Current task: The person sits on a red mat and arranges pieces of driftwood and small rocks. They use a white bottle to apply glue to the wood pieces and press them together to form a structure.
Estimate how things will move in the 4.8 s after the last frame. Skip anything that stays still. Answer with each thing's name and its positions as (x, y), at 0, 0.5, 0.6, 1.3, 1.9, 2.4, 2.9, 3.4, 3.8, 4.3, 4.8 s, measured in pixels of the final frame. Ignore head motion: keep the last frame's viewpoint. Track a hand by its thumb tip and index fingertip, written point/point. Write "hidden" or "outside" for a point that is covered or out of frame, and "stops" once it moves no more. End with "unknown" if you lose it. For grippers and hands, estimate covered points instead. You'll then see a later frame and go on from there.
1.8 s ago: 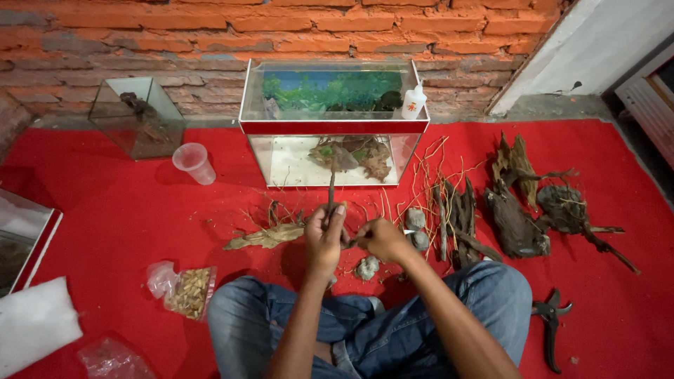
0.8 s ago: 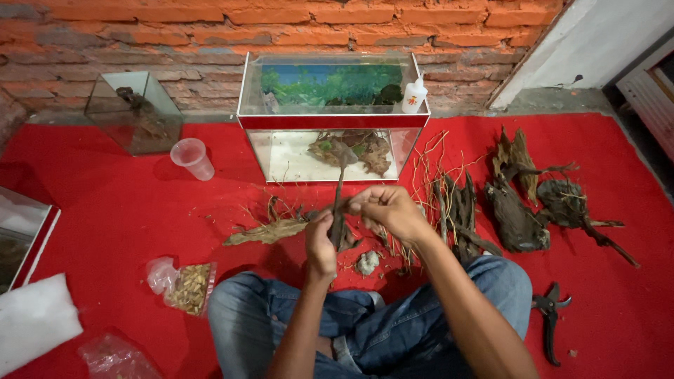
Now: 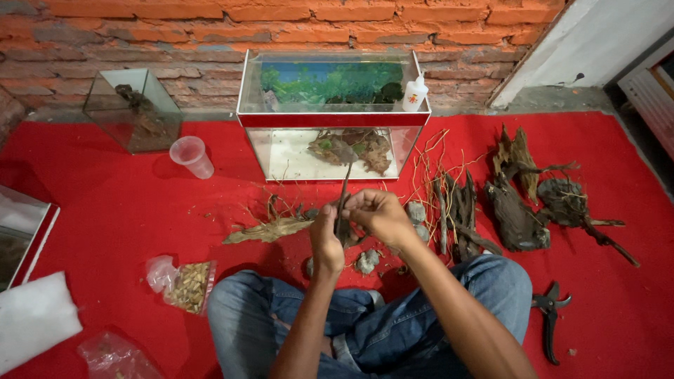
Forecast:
dark pointed driftwood piece: (342, 216) (346, 214) (346, 214) (338, 218) (338, 219) (326, 225) (347, 220) (350, 218) stops
pale branching twig: (381, 208) (381, 208) (381, 208) (381, 208) (383, 216) (391, 208) (385, 177) (369, 177) (368, 178) stops
left hand: (327, 201)/(349, 212) (346, 218)/(356, 211) (347, 220)/(356, 211) (334, 220)/(343, 200) (340, 219)/(344, 204) (321, 227)/(318, 216) (352, 218)/(345, 208) (350, 221)/(353, 208) (350, 220)/(351, 204) (352, 223)/(356, 211) (353, 223)/(351, 205)
right hand: (344, 216)/(341, 208) (349, 211)/(347, 205) (354, 207)/(351, 205) (386, 233)/(398, 236) (383, 237)/(387, 239) (392, 227)/(391, 223) (378, 205)/(378, 195) (366, 213)/(367, 203) (362, 216)/(362, 206) stops

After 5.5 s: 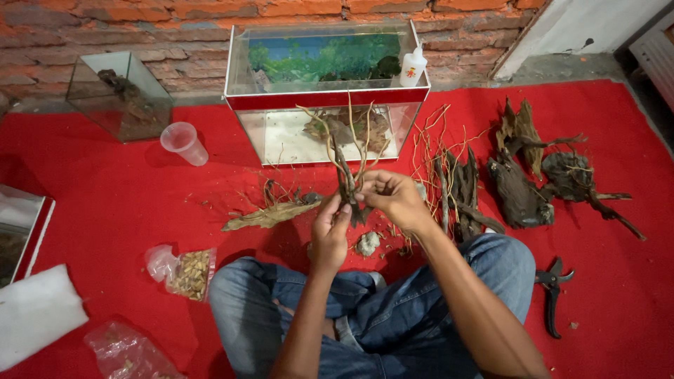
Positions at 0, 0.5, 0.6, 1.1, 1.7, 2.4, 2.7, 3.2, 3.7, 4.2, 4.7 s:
dark pointed driftwood piece: (350, 200) (344, 197) (344, 197) (345, 199) (315, 217) (327, 215) (338, 209) (354, 208) stops
pale branching twig: (350, 162) (352, 161) (353, 161) (353, 163) (307, 176) (331, 175) (340, 172) (353, 166) stops
left hand: (348, 204)/(348, 185) (352, 204)/(348, 191) (351, 205)/(347, 191) (352, 207)/(350, 198) (307, 224)/(332, 202) (317, 226)/(339, 207) (335, 218)/(338, 205) (362, 214)/(358, 195) (357, 211)/(354, 190) stops
right hand: (357, 201)/(355, 180) (354, 202)/(357, 184) (354, 203)/(357, 184) (349, 212)/(354, 197) (336, 256)/(339, 214) (337, 250)/(340, 222) (341, 234)/(351, 204) (360, 203)/(371, 176) (365, 197)/(370, 178) stops

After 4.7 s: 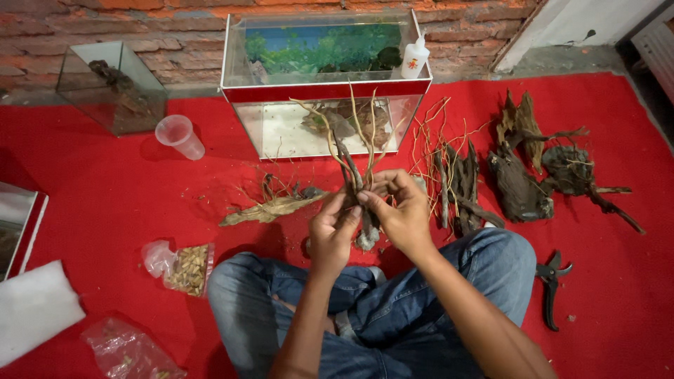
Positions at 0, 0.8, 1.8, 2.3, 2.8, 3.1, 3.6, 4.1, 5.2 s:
dark pointed driftwood piece: (358, 200) (359, 201) (354, 207) (351, 208) (343, 204) stops
pale branching twig: (355, 158) (355, 161) (343, 175) (342, 176) (332, 178) (332, 177) (331, 181) (326, 186) (320, 186)
left hand: (360, 208)/(355, 185) (360, 210)/(357, 188) (355, 210)/(351, 200) (358, 213)/(355, 209) (349, 207)/(346, 207) (350, 206)/(346, 204) (346, 207)/(342, 208) stops
right hand: (361, 194)/(372, 176) (360, 198)/(370, 184) (350, 206)/(355, 197) (353, 213)/(359, 203) (350, 213)/(350, 199) (352, 213)/(351, 198) (356, 213)/(355, 204) (357, 212)/(354, 207) (350, 208)/(352, 200)

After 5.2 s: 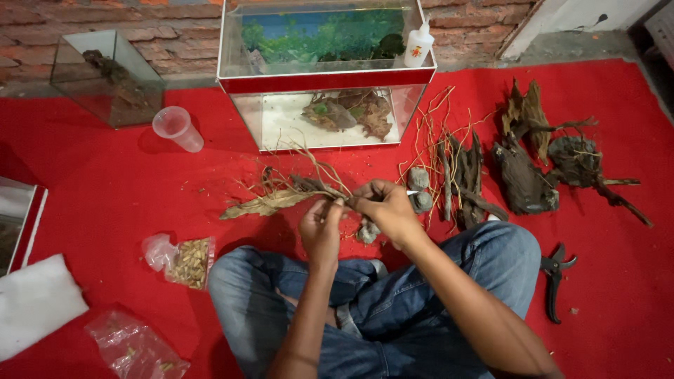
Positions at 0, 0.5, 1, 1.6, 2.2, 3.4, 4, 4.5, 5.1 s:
dark pointed driftwood piece: (341, 199) (352, 199) (354, 204) (360, 207) (363, 213) (361, 207) (354, 198) (358, 196) (362, 207)
pale branching twig: (320, 180) (326, 180) (322, 180) (321, 179) (325, 180) (331, 171) (314, 166) (315, 162) (312, 171)
white glue bottle: (418, 47) (418, 47) (418, 47) (418, 47) (418, 47) (418, 47) (418, 47) (417, 44) (410, 179)
left hand: (342, 202)/(344, 203) (348, 213)/(347, 198) (349, 209)/(356, 201) (354, 208)/(360, 201) (361, 212)/(363, 210) (356, 199)/(358, 196) (343, 203)/(351, 192) (338, 199)/(353, 189) (349, 199)/(351, 203)
right hand: (352, 202)/(353, 194) (366, 199)/(364, 198) (362, 201)/(362, 200) (365, 200)/(364, 194) (369, 205)/(369, 198) (390, 192)/(366, 170) (408, 118)/(408, 110) (404, 51)/(418, 38) (410, 182)/(403, 168)

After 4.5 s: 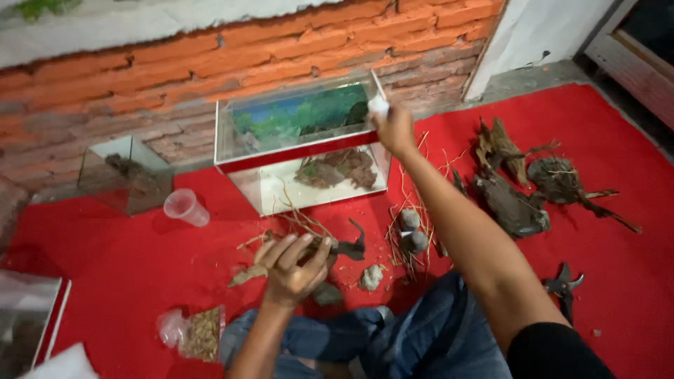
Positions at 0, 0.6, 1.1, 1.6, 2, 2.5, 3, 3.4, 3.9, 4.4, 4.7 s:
dark pointed driftwood piece: (339, 247) (343, 257) (349, 257) (349, 258) (349, 259) (349, 259) (351, 259) (351, 258) (351, 260) stops
white glue bottle: (379, 108) (377, 227) (371, 236) (366, 238) (367, 238) (369, 238) (371, 241) (370, 240) (394, 221) (411, 185) (410, 186)
left hand: (322, 252)/(333, 241) (331, 251)/(333, 255) (337, 256)/(337, 255) (335, 255)/(337, 255) (335, 256)/(336, 255) (338, 258)/(339, 255) (336, 257)/(341, 256) (336, 256)/(341, 255) (333, 254)/(337, 263) (334, 262)/(339, 266) (329, 265)/(340, 265)
right hand: (370, 115)/(380, 103) (379, 229)/(371, 217) (380, 236)/(371, 228) (374, 239)/(369, 232) (375, 239)/(371, 234) (378, 239)/(374, 233) (383, 245)/(376, 235) (382, 244)/(376, 235) (398, 232)/(387, 213) (414, 200)/(415, 170) (412, 201)/(412, 172)

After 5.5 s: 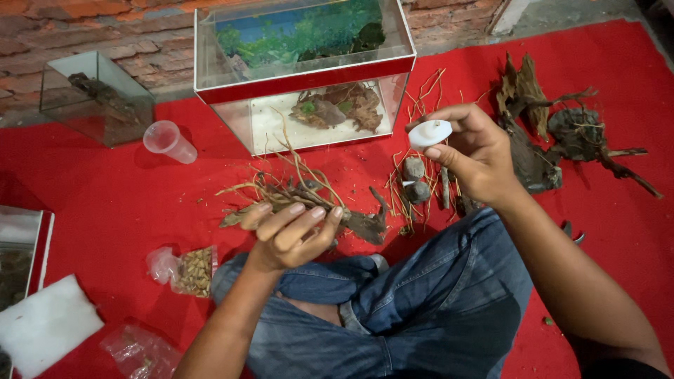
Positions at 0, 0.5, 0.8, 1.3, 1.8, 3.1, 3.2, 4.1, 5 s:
dark pointed driftwood piece: (351, 220) (349, 216) (350, 214) (348, 213) (351, 216) (344, 200) (345, 201) (341, 204) (340, 209)
pale branching twig: (297, 183) (298, 182) (300, 180) (294, 180) (297, 181) (291, 172) (292, 172) (286, 170) (284, 170)
white glue bottle: (430, 134) (424, 131) (434, 61) (392, 30) stops
left hand: (336, 213)/(336, 225) (335, 209)/(336, 217) (340, 207)/(342, 215) (341, 207)/(335, 222) (345, 211)/(344, 214) (327, 209)/(331, 194) (329, 209)/(332, 193) (321, 204)/(332, 196) (319, 204)/(327, 201)
right hand: (426, 149)/(430, 117) (422, 147)/(428, 111) (425, 78)/(435, 51) (386, 48)/(399, 24) (381, 51)/(392, 24) (380, 196)/(366, 173) (374, 199)/(363, 177) (372, 200)/(358, 184) (370, 214)/(357, 191)

